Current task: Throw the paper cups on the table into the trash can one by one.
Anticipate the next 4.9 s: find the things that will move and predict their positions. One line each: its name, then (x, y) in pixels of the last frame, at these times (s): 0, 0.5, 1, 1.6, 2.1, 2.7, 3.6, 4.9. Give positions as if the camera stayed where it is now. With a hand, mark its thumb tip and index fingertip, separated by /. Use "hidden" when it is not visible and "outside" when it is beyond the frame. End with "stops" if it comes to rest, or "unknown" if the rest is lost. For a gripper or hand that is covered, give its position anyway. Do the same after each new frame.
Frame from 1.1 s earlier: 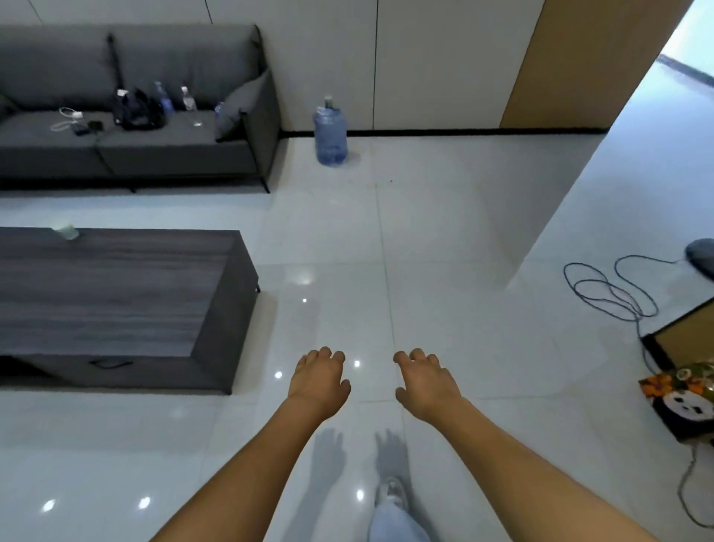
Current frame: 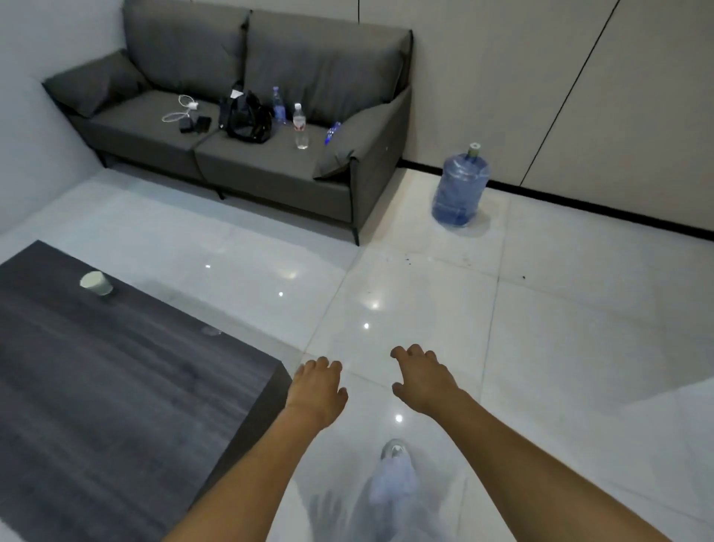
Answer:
white paper cup: (97, 284) (97, 284) (97, 284) (97, 284) (97, 284) (99, 284) (76, 288) (238, 305)
left hand: (346, 382)/(338, 363) (310, 253)/(303, 249) (238, 192)/(230, 192) (132, 192)/(124, 200) (56, 235)/(52, 247) (71, 277)/(71, 289) (77, 274)/(76, 289) (273, 259)/(282, 278)
right hand: (398, 381)/(395, 351) (344, 236)/(338, 223) (268, 175)/(259, 171) (155, 168)/(142, 170) (69, 210)/(55, 216) (86, 265)/(72, 276) (60, 261)/(47, 279) (225, 270)/(231, 288)

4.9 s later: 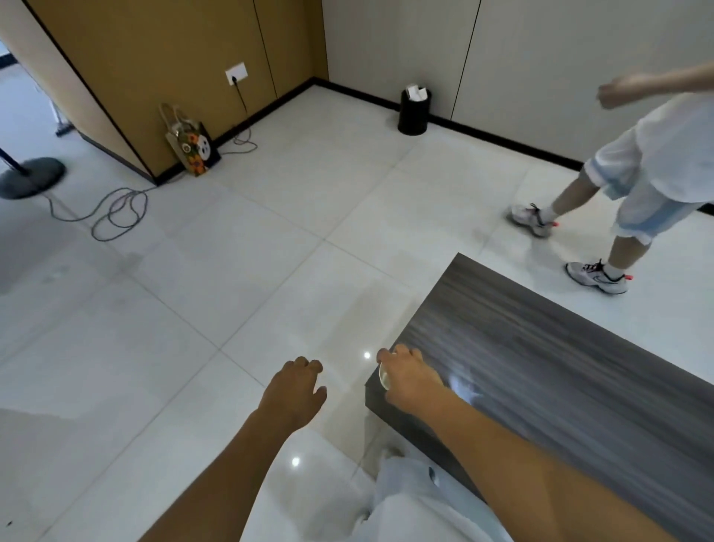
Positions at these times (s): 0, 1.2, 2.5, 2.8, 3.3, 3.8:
white paper cup: (387, 375) (342, 162) (426, 44) (434, 31) (426, 33) (413, 71)
left hand: (326, 380)/(321, 360) (302, 136)/(305, 135) (399, 19)/(398, 22) (410, 12)/(408, 15) (405, 18)/(402, 22) (396, 51)/(392, 55)
right hand: (392, 385)/(383, 358) (335, 147)/(340, 138) (423, 28)/(427, 24) (432, 16)/(434, 12) (425, 17)/(424, 16) (412, 57)/(409, 58)

